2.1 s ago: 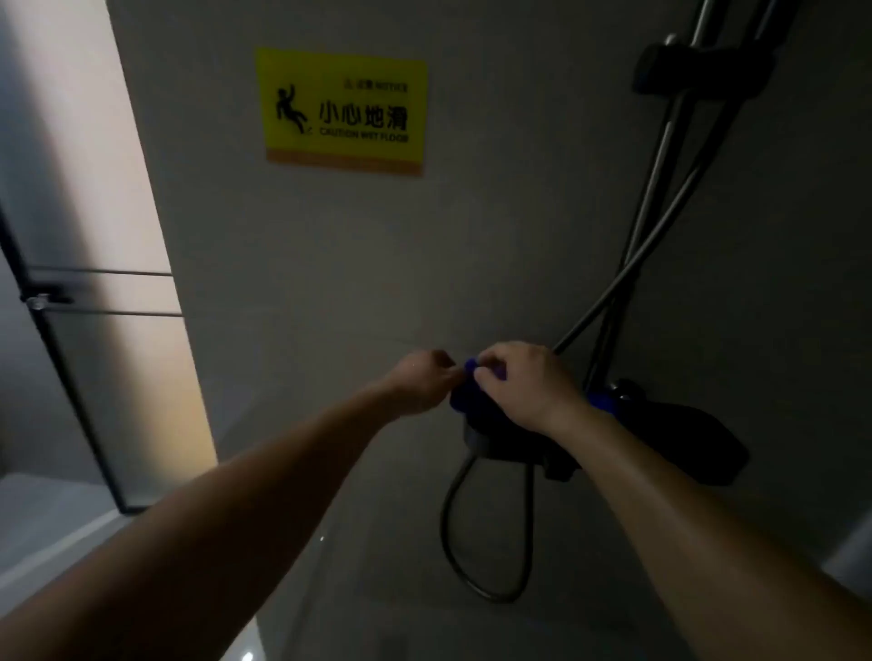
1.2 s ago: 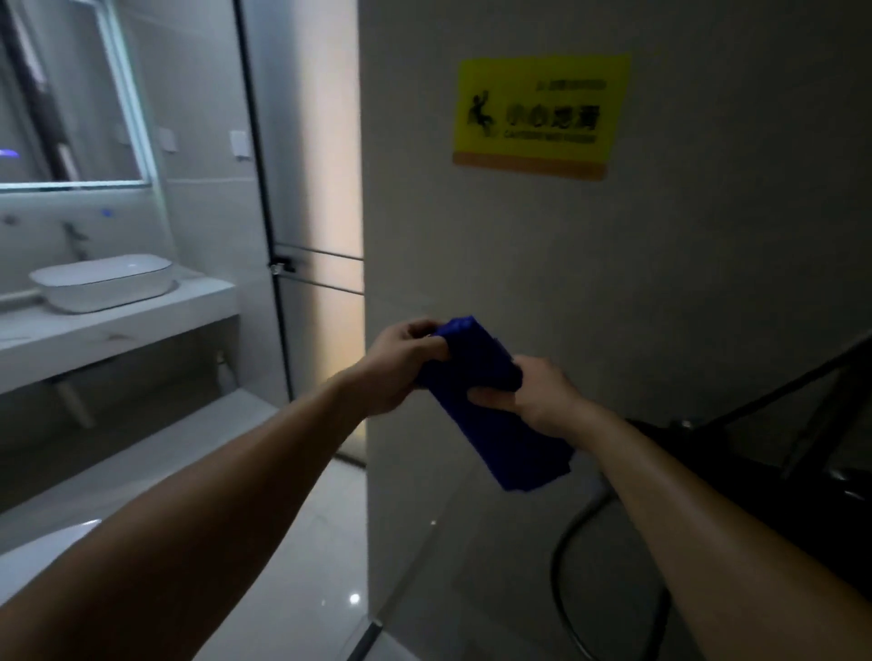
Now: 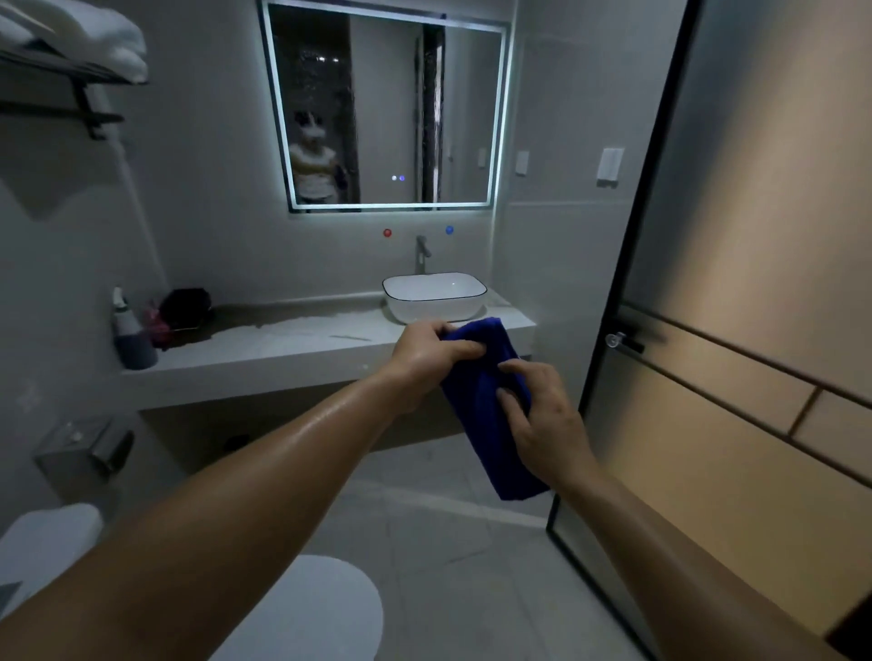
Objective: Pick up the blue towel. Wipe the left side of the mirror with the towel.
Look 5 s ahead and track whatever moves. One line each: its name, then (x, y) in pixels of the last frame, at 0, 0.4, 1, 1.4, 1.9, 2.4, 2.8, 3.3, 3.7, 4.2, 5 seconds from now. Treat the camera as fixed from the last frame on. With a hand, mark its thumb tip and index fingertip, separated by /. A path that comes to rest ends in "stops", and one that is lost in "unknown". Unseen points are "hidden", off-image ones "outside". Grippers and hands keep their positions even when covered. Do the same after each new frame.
folded blue towel: (490, 409) (461, 329) (413, 280) (380, 255) (312, 232) (298, 215) (299, 200) (294, 214) (293, 186) (290, 175) (294, 205)
left hand: (481, 348)/(468, 342) (456, 287)/(445, 286) (398, 244)/(400, 255) (331, 251)/(330, 260) (269, 232)/(261, 234) (266, 210)/(259, 207) (265, 186)/(261, 176) (267, 179)/(265, 161) stops
right hand: (501, 389)/(498, 362) (438, 338)/(467, 301) (401, 277)/(410, 248) (370, 249)/(372, 231) (303, 228)/(306, 211) (289, 213)/(296, 198) (293, 207)/(300, 188) (294, 222)/(287, 205) (289, 191)/(293, 174) (281, 178)/(294, 162) (288, 212)/(286, 195)

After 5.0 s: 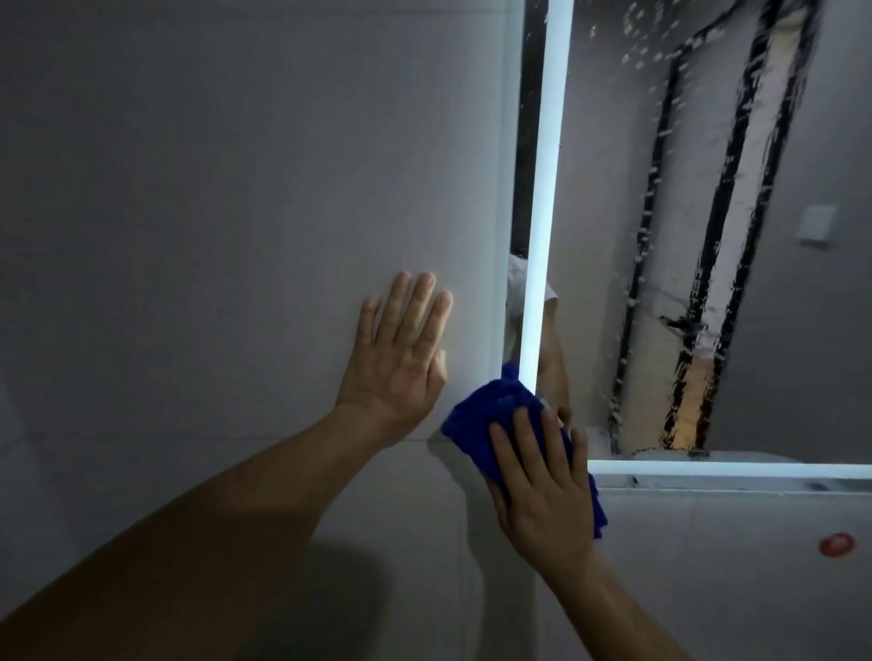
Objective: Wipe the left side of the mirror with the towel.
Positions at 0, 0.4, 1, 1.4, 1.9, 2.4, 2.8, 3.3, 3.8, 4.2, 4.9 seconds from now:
folded blue towel: (520, 452) (534, 296) (553, 195) (561, 173) (564, 219) (557, 134) outside outside (563, 71) (559, 51) outside
left hand: (435, 347)/(437, 287) (435, 347)/(437, 286) (413, 133)/(423, 64) (418, 131)/(423, 58) (421, 131)/(422, 52) (422, 122)/(423, 48) (421, 133)/(424, 58) (424, 131)/(425, 53) (422, 130)/(421, 51) (422, 134)/(423, 63) outside
right hand: (491, 465)/(500, 418) (493, 293)/(529, 232) (508, 189)/(543, 107) (510, 165)/(547, 77) (517, 212)/(543, 133) (501, 129)/(527, 43) outside outside (507, 63)/outside (506, 29)/outside outside

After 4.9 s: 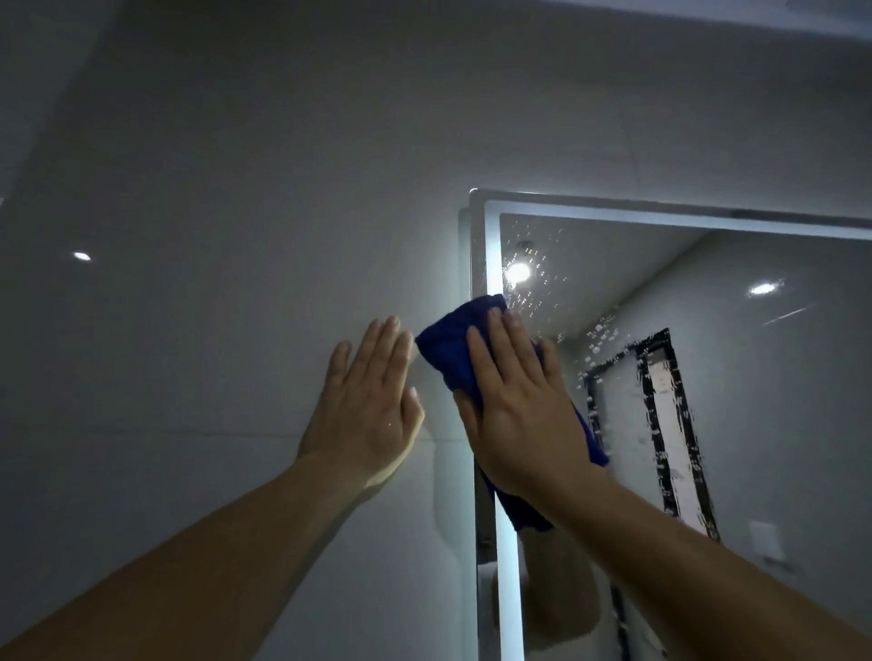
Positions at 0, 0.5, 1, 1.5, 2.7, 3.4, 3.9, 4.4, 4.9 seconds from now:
folded blue towel: (508, 405) (516, 325) (503, 280) (508, 249) (572, 294) (557, 340) (559, 414) (591, 466) (603, 544)
left hand: (406, 382)/(401, 337) (406, 387)/(399, 343) (405, 388)/(401, 342) (409, 381)/(402, 342) (407, 388)/(400, 341) (406, 387)/(400, 342) (419, 514)/(417, 448) (418, 541)/(416, 481) (417, 537)/(416, 482)
right hand: (462, 388)/(476, 335) (473, 301)/(483, 255) (462, 251)/(460, 208) (476, 223)/(477, 177) (542, 262)/(550, 216) (511, 324)/(505, 273) (518, 408)/(503, 352) (545, 459)/(539, 395) (555, 540)/(551, 470)

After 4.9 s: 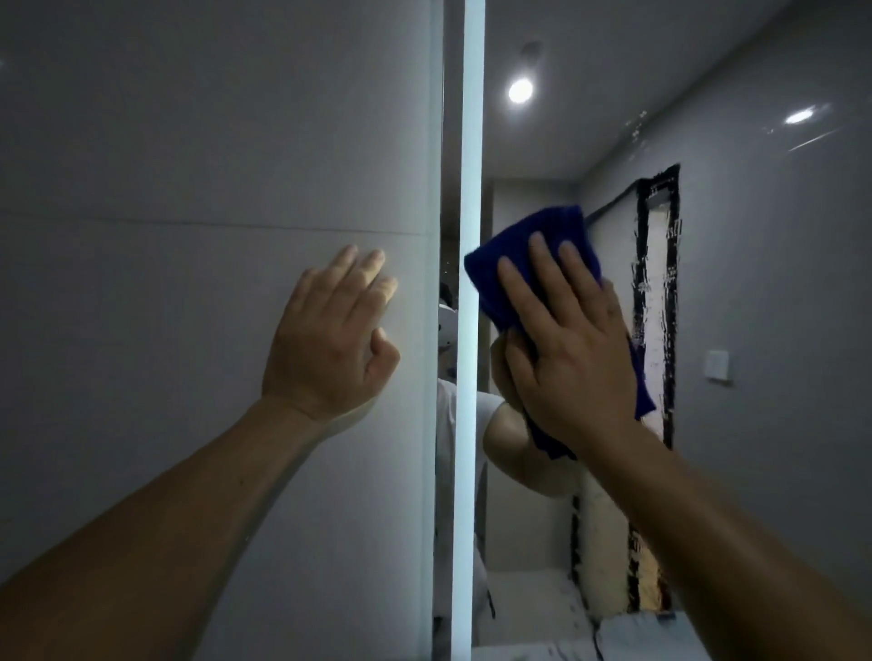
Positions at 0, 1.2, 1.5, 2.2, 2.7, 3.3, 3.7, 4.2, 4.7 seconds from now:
folded blue towel: (559, 326) (544, 512) (574, 491) (581, 532) (599, 529) (585, 522) (607, 608) (581, 587) (558, 554)
left hand: (383, 325)/(382, 278) (394, 467)/(397, 415) (395, 469)/(400, 416) stops
right hand: (514, 325)/(517, 259) (501, 516)/(499, 460) (525, 495)/(527, 442) (530, 527)/(556, 474) (551, 530)/(573, 474) (541, 528)/(545, 476) (565, 616)/(555, 567) (540, 595)/(532, 542) (519, 561)/(520, 503)

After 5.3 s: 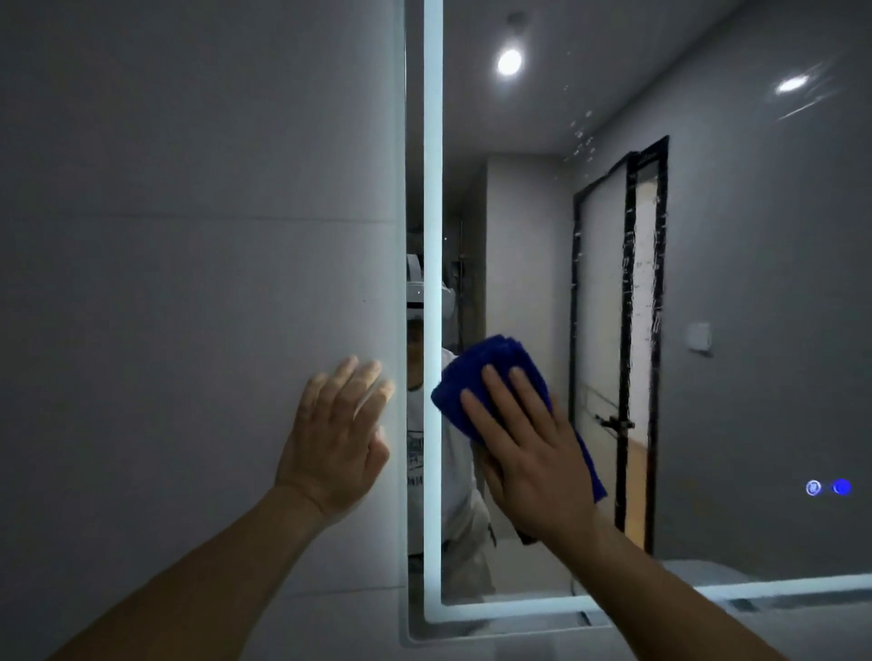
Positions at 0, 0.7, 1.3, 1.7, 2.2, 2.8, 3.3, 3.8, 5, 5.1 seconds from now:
folded blue towel: (516, 433) (539, 245) (567, 110) (589, 50) (603, 0) (569, 10) (555, 45) (575, 44) (594, 255) (597, 294)
left hand: (373, 426)/(380, 380) (371, 224)/(363, 188) (377, 236)/(365, 192) (380, 234)/(368, 193) (381, 230)/(369, 187) (380, 232)/(370, 194) (380, 232)/(369, 189) (380, 232)/(369, 193) (468, 252)/(449, 195) (467, 251)/(450, 190)
right hand: (480, 442)/(471, 386) (499, 248)/(492, 186) (536, 85)/(556, 6) (566, 18)/outside outside outside (522, 25)/outside (537, 25)/outside (552, 261)/(550, 187) (556, 312)/(545, 243)

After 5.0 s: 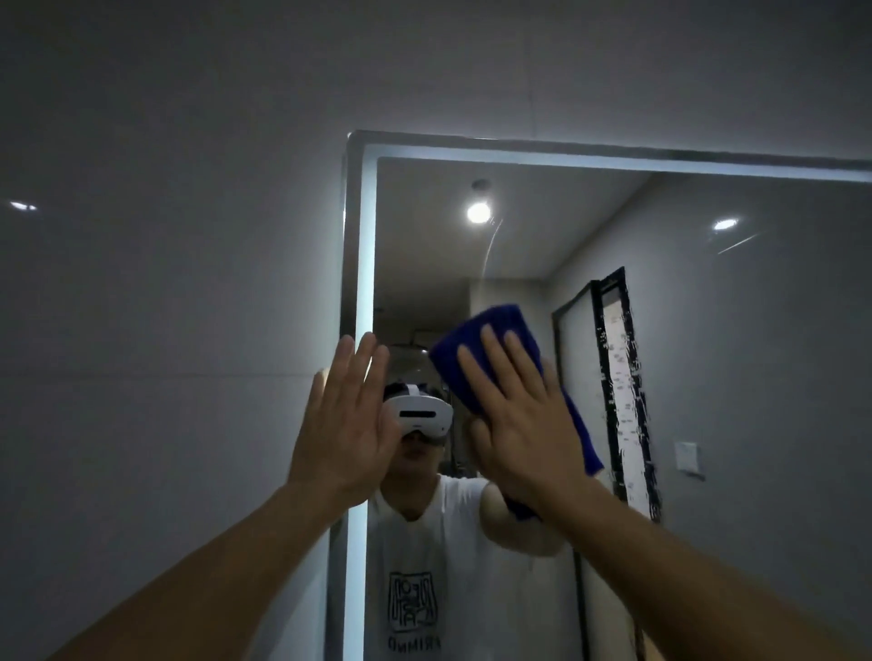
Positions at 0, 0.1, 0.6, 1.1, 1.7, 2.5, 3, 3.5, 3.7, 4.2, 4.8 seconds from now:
folded blue towel: (514, 406) (522, 445) (521, 513) (515, 531) (524, 570) outside outside outside outside (558, 649) (548, 499)
left hand: (395, 404)/(381, 349) (395, 402)/(382, 345) (394, 408)/(380, 347) (397, 408)/(378, 345) (395, 416)/(372, 354) (408, 550)/(387, 480) (408, 550)/(389, 480) (410, 550)/(391, 481) (409, 550)/(391, 481) (409, 553)/(393, 484) (429, 474)/(410, 433)
right hand: (475, 412)/(468, 344) (486, 462)/(467, 395) (474, 524)/(471, 450) (468, 542)/(475, 463) (482, 581)/(483, 505) outside outside outside outside/(535, 594) (514, 654)/(518, 581) (509, 504)/(512, 430)

